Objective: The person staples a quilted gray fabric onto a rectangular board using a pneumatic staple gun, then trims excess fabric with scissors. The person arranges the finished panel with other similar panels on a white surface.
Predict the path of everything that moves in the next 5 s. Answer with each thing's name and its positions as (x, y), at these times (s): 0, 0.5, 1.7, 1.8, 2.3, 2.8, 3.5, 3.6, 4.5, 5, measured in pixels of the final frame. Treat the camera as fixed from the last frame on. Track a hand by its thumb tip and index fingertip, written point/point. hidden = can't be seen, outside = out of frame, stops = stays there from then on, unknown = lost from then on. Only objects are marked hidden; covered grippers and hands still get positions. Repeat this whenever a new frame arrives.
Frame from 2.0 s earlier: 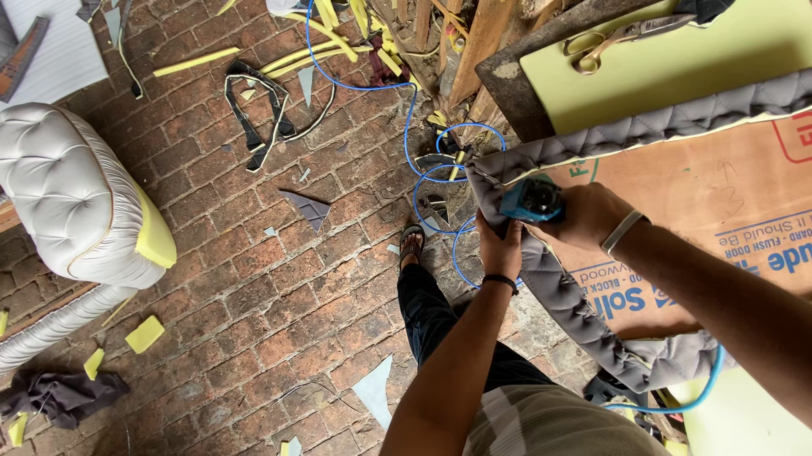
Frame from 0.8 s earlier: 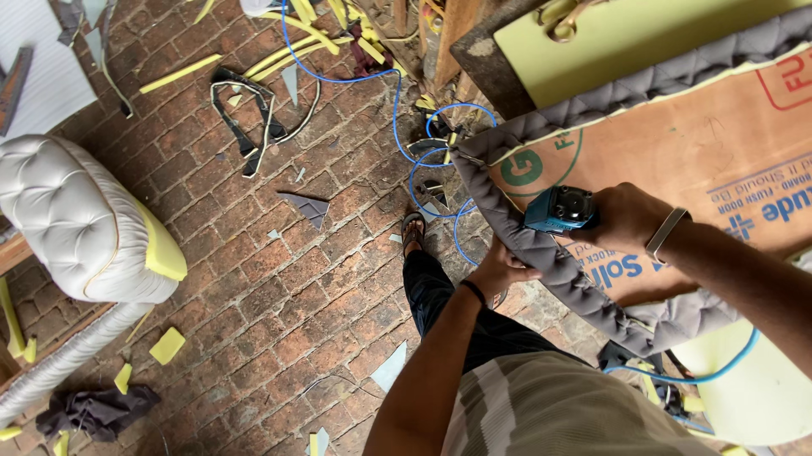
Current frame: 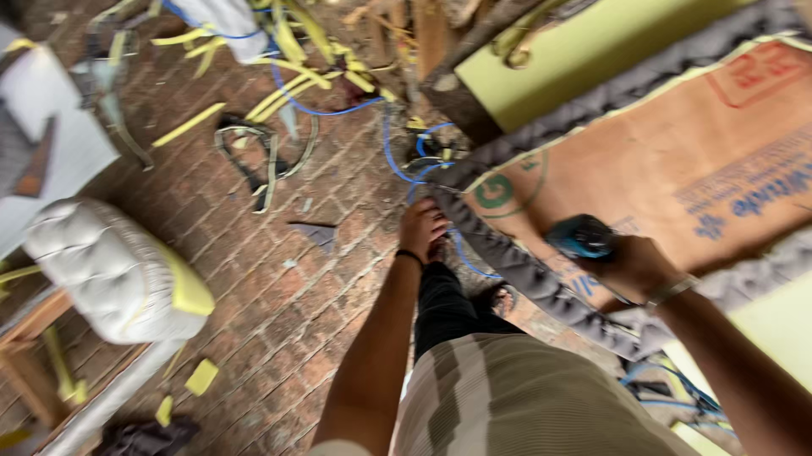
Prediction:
blue pneumatic staple gun: (586, 243) (614, 227) outside outside outside outside (702, 334) (691, 336) (612, 380) (683, 392)
left hand: (433, 215)/(438, 202) (446, 149)/(451, 140) outside/(763, 454) outside outside (810, 390)/(772, 429) (596, 214)/(603, 215) (595, 211)/(603, 213) (614, 209)/(616, 213) (627, 272)/(633, 275)
right hand: (577, 265)/(596, 263) (596, 231)/(604, 240) outside outside outside outside (689, 337)/(701, 348) (670, 348)/(683, 358) (593, 379)/(602, 401) (683, 376)/(665, 363)

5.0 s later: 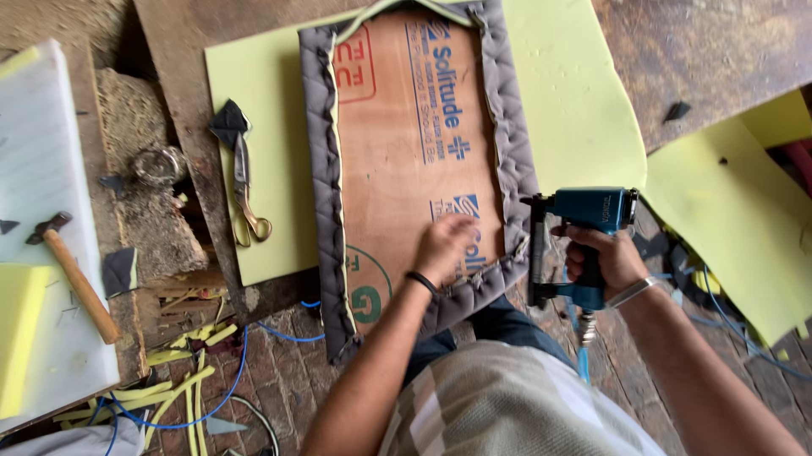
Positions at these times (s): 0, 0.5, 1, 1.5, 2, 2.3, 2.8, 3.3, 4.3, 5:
blue pneumatic staple gun: (584, 234) (546, 178) (554, 140) (485, 173) (497, 177) (505, 182) (513, 177) (524, 172) (570, 165) (615, 160)
left hand: (474, 227)/(478, 221) (522, 219)/(507, 200) (521, 239)/(501, 215) (373, 183)/(397, 163) (451, 195)/(440, 177) (468, 184)/(452, 174) (475, 170)/(468, 171) (439, 192)/(434, 190) (532, 183)/(525, 179) (562, 233)/(551, 198)
right hand: (570, 230)/(557, 232) (556, 177)/(528, 182) (573, 134)/(548, 139) (474, 187)/(469, 188) (498, 174)/(471, 190) (516, 174)/(486, 190) (524, 172)/(492, 186) (530, 165)/(504, 175) (582, 164)/(547, 169) (633, 158)/(609, 157)

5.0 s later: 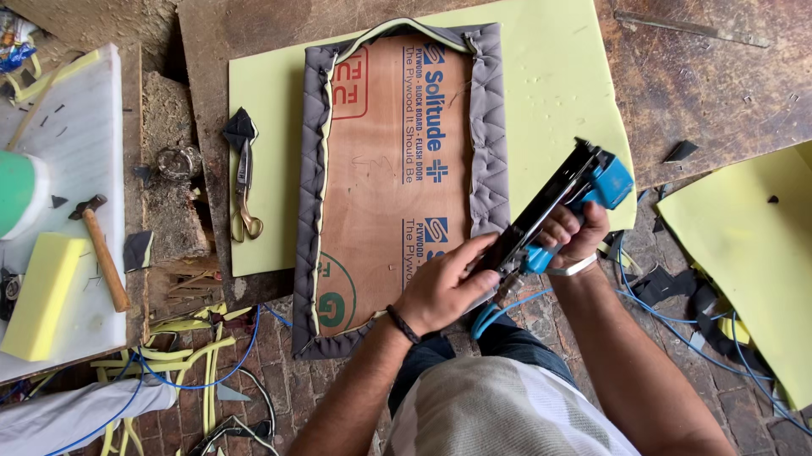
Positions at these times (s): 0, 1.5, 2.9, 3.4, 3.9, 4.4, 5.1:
plywood board with quilted gray fabric: (400, 184) (400, 184) (400, 184) (400, 184) (400, 184) (400, 184) (410, 154)
blue pneumatic staple gun: (575, 203) (529, 299) (507, 196) (506, 153) (509, 99) (505, 39) (547, 76)
left hand: (486, 275)/(488, 237) (417, 226)/(390, 186) (414, 223)/(390, 186) (415, 223)/(390, 185) (416, 225)/(390, 188) (426, 222)/(402, 201) (408, 263)/(404, 259)
right hand: (593, 203)/(569, 199) (530, 328)/(542, 323) (492, 213)/(496, 214) (490, 169)/(499, 176) (500, 116)/(509, 121) (504, 53)/(510, 59) (546, 106)/(548, 52)

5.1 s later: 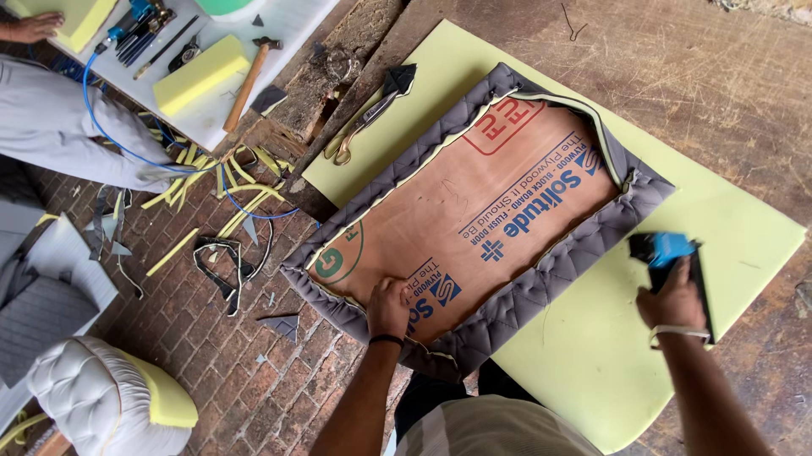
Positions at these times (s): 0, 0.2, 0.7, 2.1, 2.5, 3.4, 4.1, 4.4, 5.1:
plywood board with quilted gray fabric: (480, 222) (481, 218) (483, 220) (359, 115) (418, 110) (436, 210) (425, 197) (442, 204) (477, 221)
blue pneumatic staple gun: (670, 269) (655, 288) (651, 284) (651, 284) (651, 284) (651, 284) hidden hidden (655, 277)
left hand: (404, 288)/(405, 283) (401, 286)/(404, 282) (383, 284)/(386, 275) (172, 90)/(219, 15) (205, 138)/(262, 27) (312, 232)/(339, 211) (346, 253)/(362, 239) (352, 245)/(336, 234) (348, 241)/(323, 221)
right hand: (637, 291)/(691, 252) (605, 305)/(632, 277) (539, 271)/(550, 267) (578, 81)/(598, 60) outside (316, 249)/(327, 261) (347, 243)/(366, 253) (342, 241)/(356, 247) (634, 311)/(682, 288)

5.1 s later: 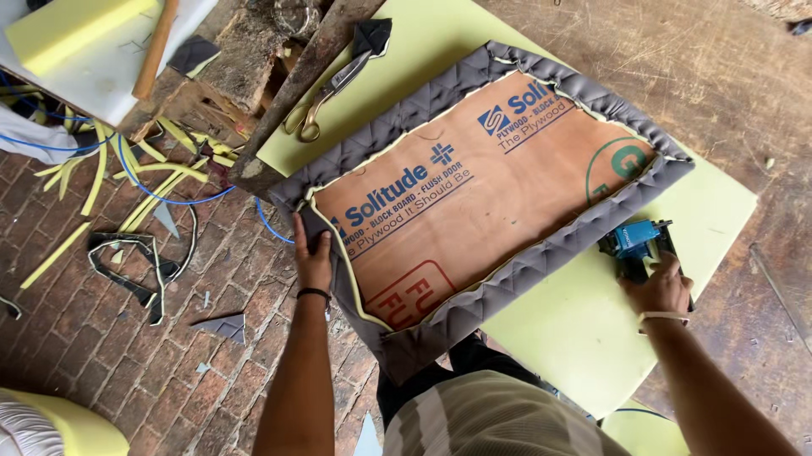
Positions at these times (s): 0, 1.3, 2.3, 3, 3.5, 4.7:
plywood board with quilted gray fabric: (476, 203) (485, 193) (480, 181) (476, 181) (484, 175) (471, 175)
blue pneumatic staple gun: (641, 247) (291, 223) (385, 217) (385, 217) (411, 200) (355, 313)
left hand: (328, 233)/(294, 213) (348, 240)/(283, 225) (380, 293)/(395, 275) (370, 286)/(344, 263) (372, 283)/(344, 262) (414, 343)/(356, 305)
right hand: (620, 280)/(662, 256) (338, 229)/(362, 216) (349, 306)/(379, 305) (394, 237)/(403, 224) (421, 211)/(443, 166) (403, 307)/(416, 291)

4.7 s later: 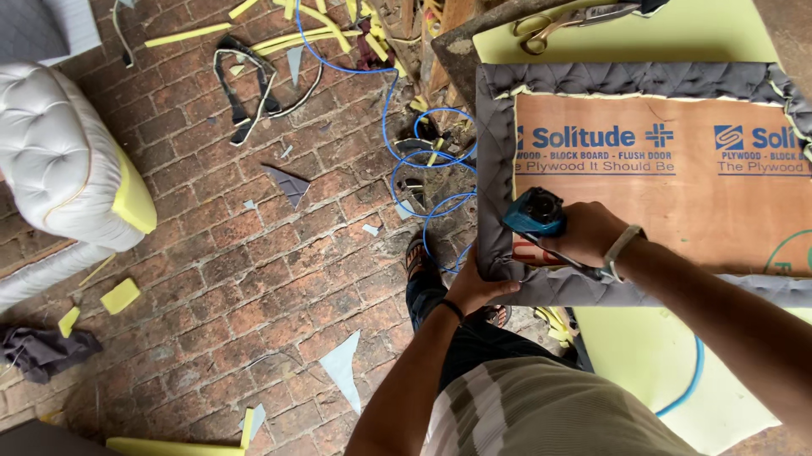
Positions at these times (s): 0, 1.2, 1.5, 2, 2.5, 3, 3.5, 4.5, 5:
plywood board with quilted gray fabric: (650, 184) (653, 180) (660, 186) (691, 212) (691, 212) (691, 212) (691, 212) hidden hidden
blue pneumatic staple gun: (539, 218) (616, 293) (605, 293) (776, 233) (757, 118) (685, 22) outside outside outside
left hand: (524, 289)/(482, 225) (505, 301)/(485, 266) (504, 305)/(491, 276) (621, 256)/(609, 214) (595, 153)/(568, 156) (523, 84)/(521, 84) outside/(498, 1) outside outside
right hand: (546, 250)/(561, 245) (590, 307)/(605, 309) (581, 309)/(595, 315) (693, 223)/(664, 209) (697, 146)/(672, 136) (645, 89)/(636, 90) outside/(600, 2) outside outside

